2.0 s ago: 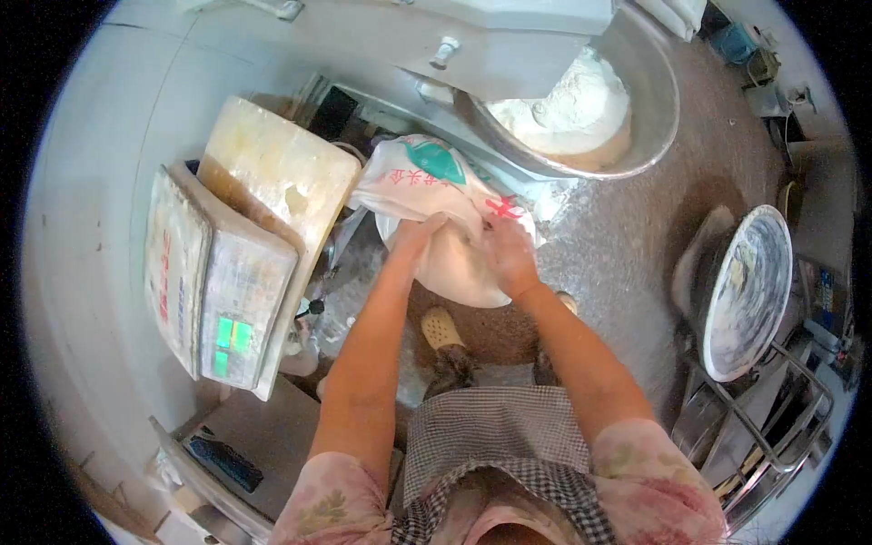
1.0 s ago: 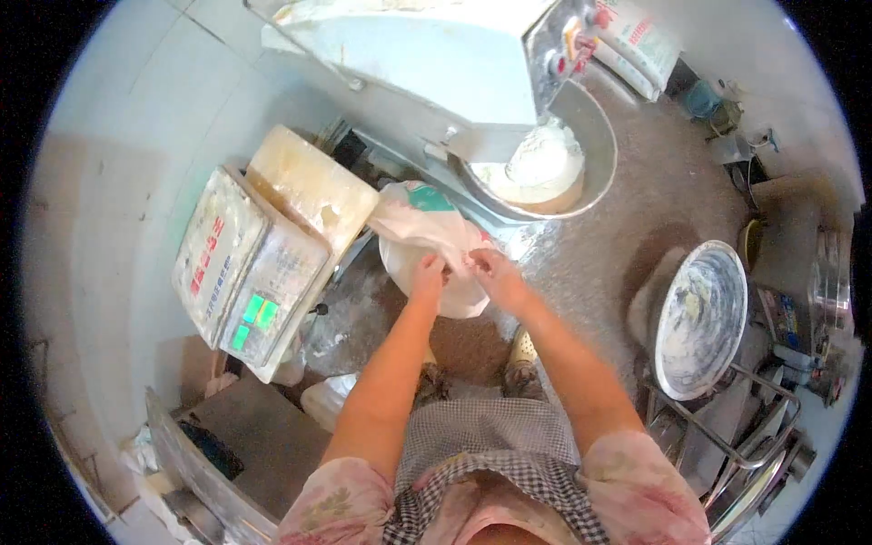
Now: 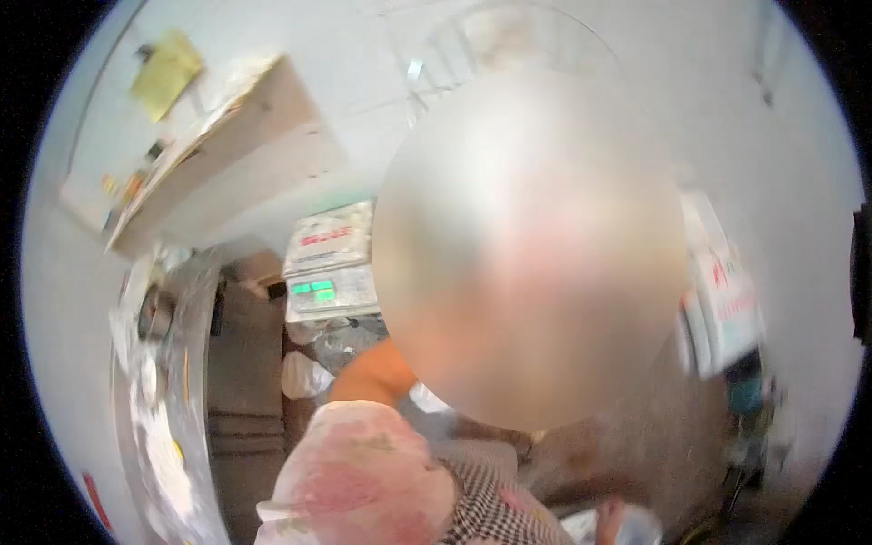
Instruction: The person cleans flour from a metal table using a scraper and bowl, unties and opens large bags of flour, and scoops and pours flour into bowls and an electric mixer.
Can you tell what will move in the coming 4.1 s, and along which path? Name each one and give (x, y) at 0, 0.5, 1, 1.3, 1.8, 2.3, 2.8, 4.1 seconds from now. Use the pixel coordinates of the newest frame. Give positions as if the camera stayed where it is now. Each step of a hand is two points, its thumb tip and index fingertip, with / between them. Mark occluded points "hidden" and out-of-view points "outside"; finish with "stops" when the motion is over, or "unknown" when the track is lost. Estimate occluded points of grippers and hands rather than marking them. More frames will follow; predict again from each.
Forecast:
white flour sack with red and green print: (428, 399) (428, 399) (428, 399) (428, 399) (428, 399) (428, 399) (434, 326) (429, 305)
left hand: (546, 301)/(544, 286) (676, 238)/(668, 223) (657, 192)/(655, 195) (650, 193)/(645, 197) (633, 197)/(634, 198) (643, 255)/(644, 248) (437, 361)/(428, 359) (434, 337)/(438, 340)
right hand: (601, 510)/(603, 509) (673, 365)/(672, 363) (677, 275)/(675, 276) (628, 272)/(625, 267) (621, 259)/(619, 256) (681, 298)/(685, 293) (563, 436)/(563, 441) (442, 359)/(439, 361)

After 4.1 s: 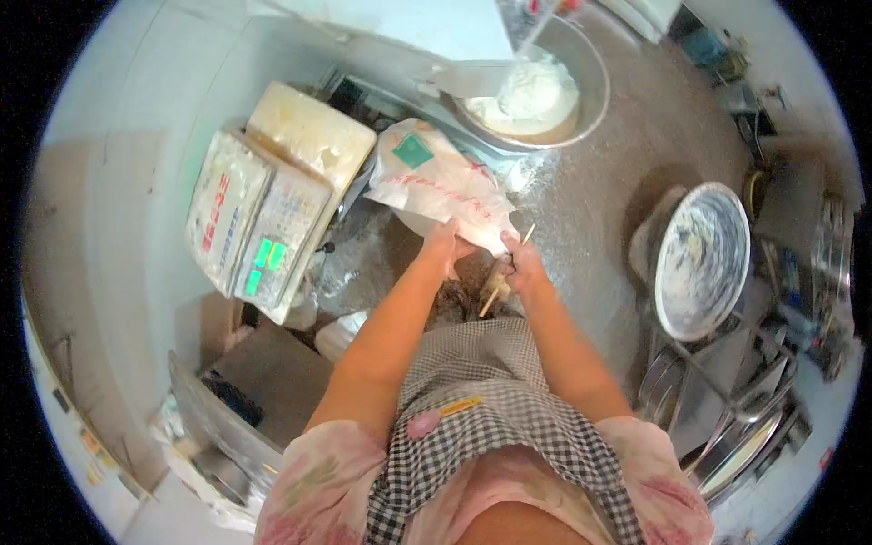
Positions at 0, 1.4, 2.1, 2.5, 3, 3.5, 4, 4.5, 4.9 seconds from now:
white flour sack with red and green print: (439, 187) (437, 167) (448, 168) (441, 168) (438, 169) (438, 168) (430, 172) (428, 160) (435, 163)
wooden chopstick: (507, 271) (532, 305) (590, 296) (550, 301) (538, 296) (537, 268) (531, 271) (524, 275) (509, 271)
white stitching string: hidden (532, 252) (555, 271) (545, 246) (539, 254) (543, 248) (521, 232) (521, 226) (527, 235)
left hand: (461, 218)/(465, 215) (535, 252)/(533, 244) (544, 264)/(538, 265) (540, 256)/(534, 258) (537, 259)/(534, 261) (536, 249)/(538, 248) (470, 216)/(480, 212) (463, 204)/(485, 203) (511, 227)/(515, 218)
right hand: (502, 233)/(500, 238) (537, 275)/(538, 272) (581, 270)/(578, 269) (553, 295)/(546, 287) (543, 291)/(537, 282) (544, 260)/(549, 251) (606, 219)/(582, 235) (539, 241)/(520, 263) (511, 240)/(509, 244)

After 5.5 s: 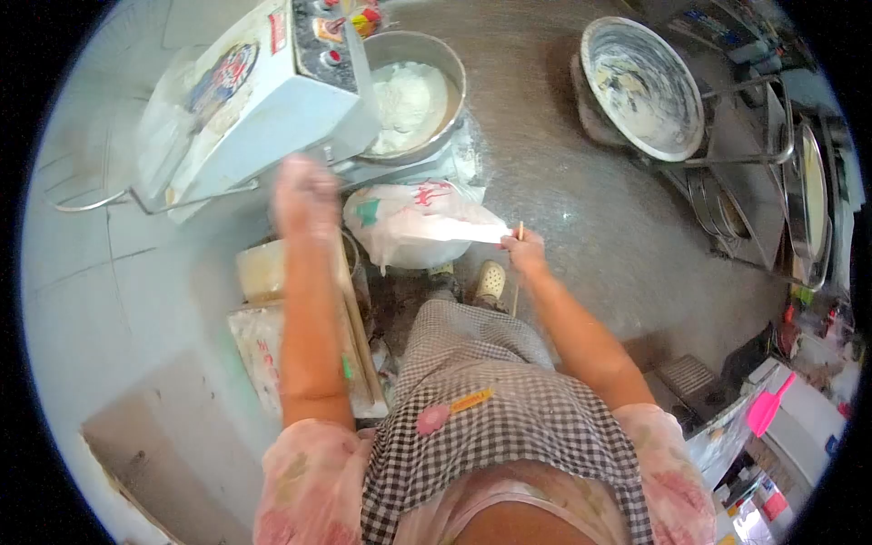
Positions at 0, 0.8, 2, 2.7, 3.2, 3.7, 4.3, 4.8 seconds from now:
white flour sack with red and green print: (420, 223) (434, 214) (441, 198) (434, 213) (443, 207) (436, 222) (426, 245) (450, 247)
wooden chopstick: (519, 259) (567, 238) (549, 213) (546, 244) (559, 238) (559, 254) (552, 271) (551, 274)
white stitching string: hidden hidden (527, 187) (530, 211) (537, 217) (509, 207) (485, 230) (463, 241)
right hand: (502, 238)/(506, 238) (559, 211)/(560, 210) (539, 193)/(540, 191) (531, 224)/(529, 222) (538, 227)/(537, 229) (543, 228)/(539, 228) (531, 246)/(529, 246) (534, 247)/(531, 247)

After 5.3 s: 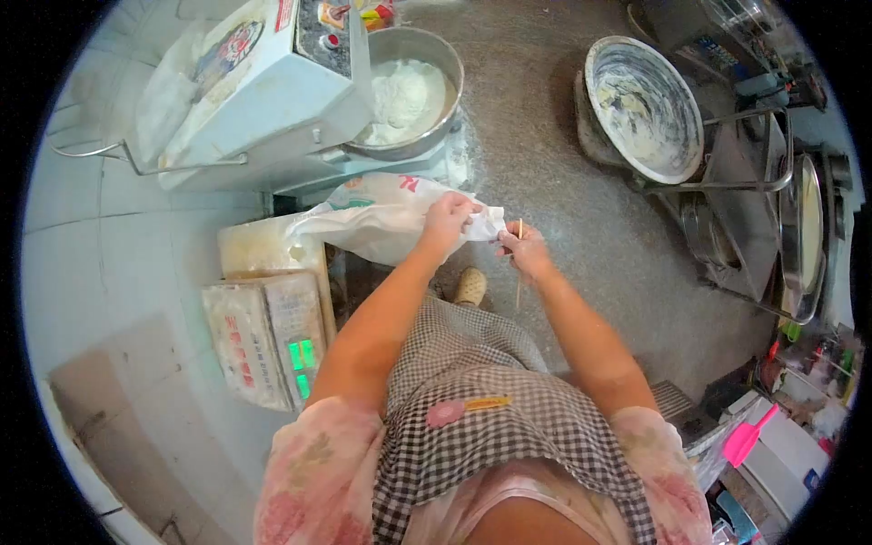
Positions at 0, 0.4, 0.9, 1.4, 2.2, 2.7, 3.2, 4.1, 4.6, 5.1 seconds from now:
white flour sack with red and green print: (388, 218) (404, 223) (542, 148) stops
wooden chopstick: (519, 262) (525, 241) hidden hidden hidden hidden hidden outside (272, 530) (304, 233)
white stitching string: (470, 204) (245, 212) (110, 423) (217, 494) (197, 490) outside hidden hidden (218, 501) (243, 260)
left hand: (472, 208)/(471, 206) (162, 218)/(159, 238) unknown
right hand: (501, 233)/(499, 236) (506, 230)/(506, 222) (242, 345)/(277, 342) unknown

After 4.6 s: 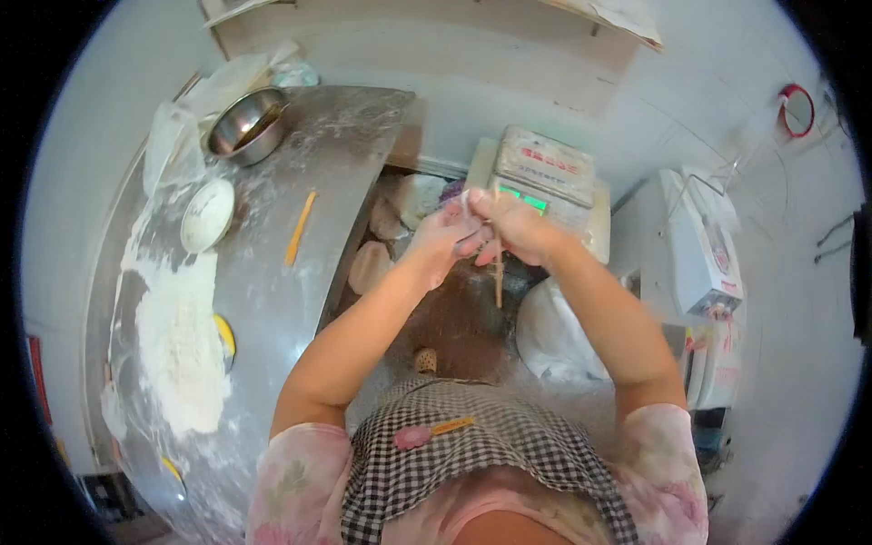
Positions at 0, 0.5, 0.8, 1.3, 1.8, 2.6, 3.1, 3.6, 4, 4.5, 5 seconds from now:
wooden chopstick: (499, 256) (559, 205) (642, 212) hidden hidden hidden hidden hidden hidden hidden hidden
white stitching string: (470, 218) (484, 196) (517, 192) (515, 257) (495, 145) (319, 85) (281, 157) (290, 210) (301, 257) hidden hidden
left hand: (482, 216)/(485, 206) (465, 174)/(466, 173) (516, 186)/(519, 191) (512, 247)/(510, 257) (492, 144)/(492, 145) (319, 93)/(313, 87) (277, 165)/(275, 161) (306, 221)/(312, 232) (290, 268)/(296, 256) (103, 352)/(100, 378) (169, 230)/(160, 224)
right hand: (472, 191)/(458, 211) (586, 200)/(567, 210) (663, 221)/(656, 219) (622, 257)/(623, 261) (644, 257)/(646, 258) (506, 164)/(503, 163) (365, 153)/(359, 152) (300, 196)/(297, 198) (301, 203)/(284, 212) (306, 210)/(306, 212) (391, 208)/(392, 209)

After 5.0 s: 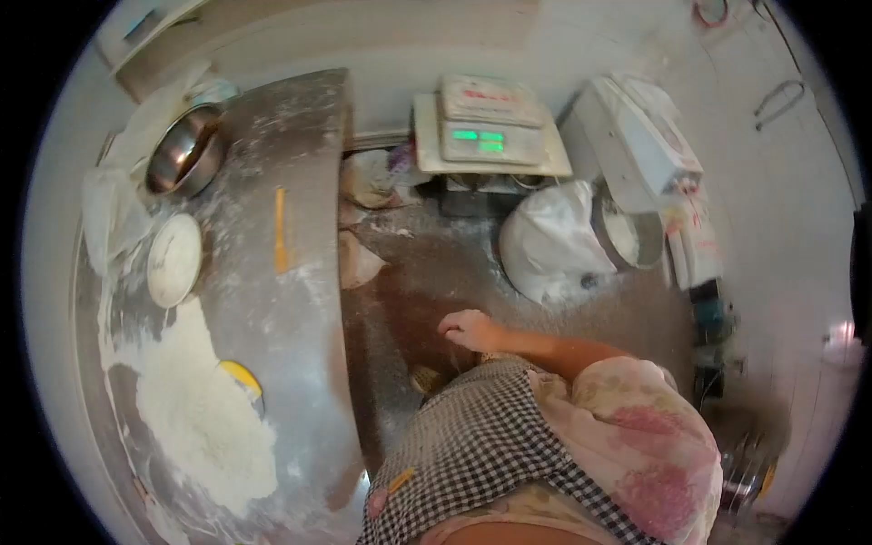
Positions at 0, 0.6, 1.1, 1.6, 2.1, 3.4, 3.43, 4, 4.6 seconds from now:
white flour sack with red and green print: (556, 243) (588, 225) (594, 216) (592, 214) (607, 206) (616, 175) (617, 175) (575, 203) (576, 201)
left hand: (221, 522)/(206, 526) (374, 303)/(356, 278) (598, 227)/(591, 227) (600, 233)/(595, 238) (610, 219)/(602, 224) (596, 153)/(591, 147) (600, 160)/(594, 154) (568, 198)/(566, 175) (571, 187)/(566, 185)
right hand: (450, 334)/(443, 329) (621, 235)/(619, 235) (609, 233)/(611, 235) (607, 237)/(607, 241) (636, 230)/(635, 233) (636, 173)/(634, 169) (629, 175)/(626, 174) (594, 235)/(593, 245) (589, 216)/(584, 216)

